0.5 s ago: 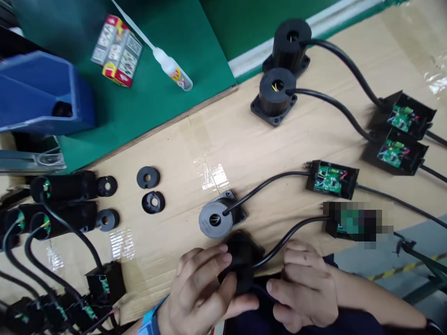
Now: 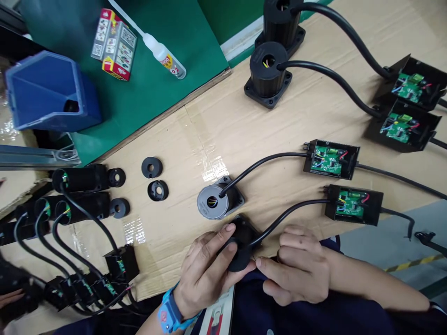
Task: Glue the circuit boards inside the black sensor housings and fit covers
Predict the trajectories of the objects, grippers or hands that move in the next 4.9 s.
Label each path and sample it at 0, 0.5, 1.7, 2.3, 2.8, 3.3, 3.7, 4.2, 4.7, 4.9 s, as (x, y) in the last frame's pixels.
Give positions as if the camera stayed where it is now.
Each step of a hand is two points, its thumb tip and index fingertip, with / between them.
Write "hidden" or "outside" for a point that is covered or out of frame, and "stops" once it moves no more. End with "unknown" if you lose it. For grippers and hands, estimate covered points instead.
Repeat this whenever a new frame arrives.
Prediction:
black sensor housing with cable and circuit box: (240, 246) (236, 247) (228, 240) (224, 163) (241, 147) (241, 147) (247, 148) (303, 94) outside outside
black sensor housing with cable and circuit box: (217, 200) (217, 200) (217, 200) (233, 123) (241, 107) (259, 101) (257, 104) (328, 52) outside outside
black sensor housing with cable and circuit box: (268, 73) (268, 73) (268, 73) (268, 73) (264, 78) (289, 74) (300, 64) outside outside outside
black sensor housing with cable and circuit box: (281, 20) (281, 20) (281, 20) (281, 20) (281, 20) (281, 20) (281, 20) outside outside outside
left hand: (245, 258)/(236, 252) (245, 258)/(241, 236) (238, 241)/(204, 219) (233, 178)/(217, 114) outside unknown
right hand: (270, 284)/(260, 262) (252, 276)/(245, 253) unknown

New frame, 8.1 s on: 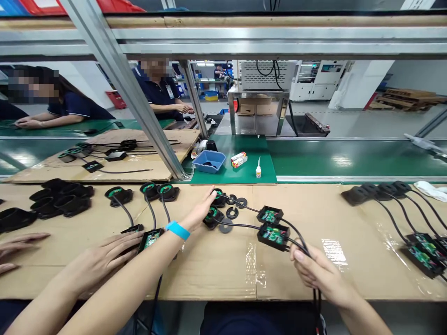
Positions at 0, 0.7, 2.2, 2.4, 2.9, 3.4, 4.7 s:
black sensor housing with cable and circuit box: (212, 217) (264, 226) (263, 230) (263, 230) (263, 230) (265, 232) (267, 226)
black sensor housing with cable and circuit box: (218, 197) (264, 206) stops
white glue bottle with long nozzle: (258, 171) (258, 171) (256, 172) (267, 170) (313, 197) (301, 207) (305, 209)
black notched ring cover: (232, 212) (232, 212) (285, 233) (278, 257) (228, 218) stops
black notched ring cover: (225, 225) (225, 225) (271, 252) (261, 264) (217, 232) stops
left hand: (219, 194)/(217, 190) (269, 234)/(261, 196) (312, 294)/(307, 243) (285, 321)/(294, 270) (255, 251)/(249, 218) (268, 238)/(267, 229) (233, 191)/(225, 182)
right hand: (295, 250)/(290, 260) (368, 231)/(363, 234) (253, 176)/(255, 175) (261, 175)/(264, 175) (310, 198)/(303, 198) (298, 206)/(292, 207) (309, 204)/(299, 206)

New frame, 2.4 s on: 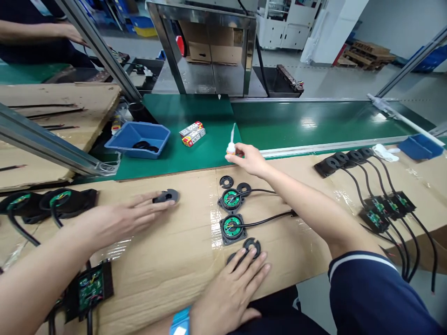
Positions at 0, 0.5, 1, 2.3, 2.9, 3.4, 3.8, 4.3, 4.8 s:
black sensor housing with cable and circuit box: (233, 228) (233, 228) (234, 233) (233, 238) (235, 253) (235, 260) (237, 265) (236, 260) (236, 260)
white glue bottle with long nozzle: (231, 150) (293, 192) (277, 205) (283, 210) (284, 211) (286, 218) (278, 235) (272, 237) (272, 237)
black notched ring cover: (251, 248) (185, 222) stops
black notched ring cover: (234, 259) (171, 244) stops
left hand: (261, 318)/(269, 267) (222, 262)/(211, 223) (238, 242)/(237, 231) (177, 195)/(165, 178) (238, 263)/(246, 248) (238, 269)/(243, 252) (242, 279)/(237, 255) (241, 275)/(234, 256) (239, 275)/(235, 258)
right hand: (225, 158)/(229, 157) (290, 192)/(280, 190) (273, 203)/(265, 202) (288, 201)/(274, 201) (295, 200)/(284, 205) (293, 200)/(285, 212) (268, 237)/(274, 239) (261, 246)/(270, 243) (261, 247)/(270, 245)

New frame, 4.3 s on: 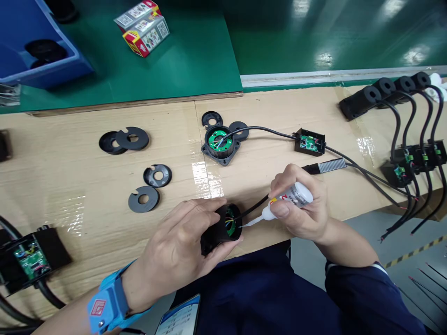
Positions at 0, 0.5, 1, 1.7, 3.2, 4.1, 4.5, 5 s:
black sensor housing with cable and circuit box: (223, 228) (224, 228) (224, 227) (222, 228) (239, 221) (236, 224) stops
black sensor housing with cable and circuit box: (220, 143) (220, 143) (220, 143) (220, 143) (220, 143) (221, 142) (213, 181) (214, 189)
white glue bottle with long nozzle: (289, 199) (288, 199) (287, 198) (289, 202) (288, 185) (318, 142) (304, 135) (287, 145)
left hand: (234, 236)/(222, 219) (231, 236)/(223, 222) (230, 236)/(223, 222) (236, 239)/(216, 206) (239, 241)/(241, 199) (233, 152)/(215, 134) (210, 186)/(211, 158) (215, 195)/(217, 163)
right hand: (264, 211)/(278, 205) (264, 212)/(278, 207) (264, 208)/(278, 207) (262, 213)/(278, 207) (260, 200)/(278, 194) (342, 92)/(310, 142) (305, 108)/(298, 141) (267, 136)/(275, 149)

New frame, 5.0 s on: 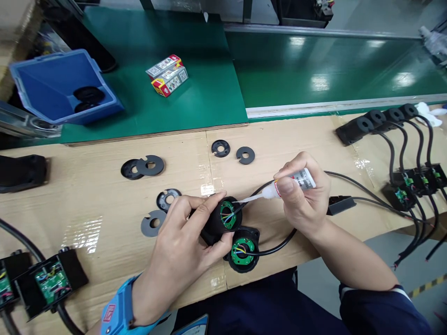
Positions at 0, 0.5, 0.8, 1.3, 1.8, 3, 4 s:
black sensor housing with cable and circuit box: (224, 217) (223, 217) (222, 215) (222, 215) (229, 210) (233, 216) (236, 207)
white glue bottle with long nozzle: (290, 184) (290, 185) (291, 187) (285, 191) (280, 188) (278, 193) (270, 111)
left hand: (224, 222)/(227, 194) (223, 220)/(225, 193) (223, 220)/(222, 192) (223, 221)/(222, 193) (235, 222)/(232, 192) (239, 226)/(238, 199) (185, 177)/(198, 165)
right hand: (273, 179)/(280, 185) (278, 180)/(280, 186) (278, 180)/(282, 189) (266, 189)/(276, 195) (265, 186)/(271, 191) (252, 202)/(274, 198) (268, 94)/(260, 104)

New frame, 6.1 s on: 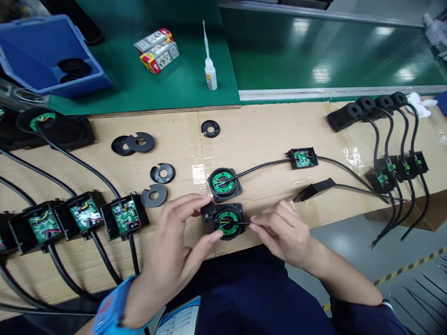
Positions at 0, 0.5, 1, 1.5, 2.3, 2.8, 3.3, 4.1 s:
black notched ring cover: (211, 217) (227, 224) (229, 222) (228, 223) (228, 224) (227, 225) (229, 224) (229, 229)
black notched ring cover: (154, 195) (154, 195) (154, 195) (154, 195) (154, 195) (154, 195) (154, 195) (210, 158)
left hand: (217, 229)/(211, 201) (237, 244)/(240, 211) (235, 232)/(239, 208) (222, 238)/(235, 215) (203, 256)/(207, 259) (236, 244)/(235, 243) (223, 244)/(221, 228) (213, 168)/(204, 142)
right hand: (254, 224)/(255, 224) (254, 224)/(255, 223) (248, 243)/(249, 237) (229, 249)/(234, 245) (232, 248)/(233, 244) (232, 261)/(234, 250) (238, 247)/(235, 248) (237, 247)/(235, 245)

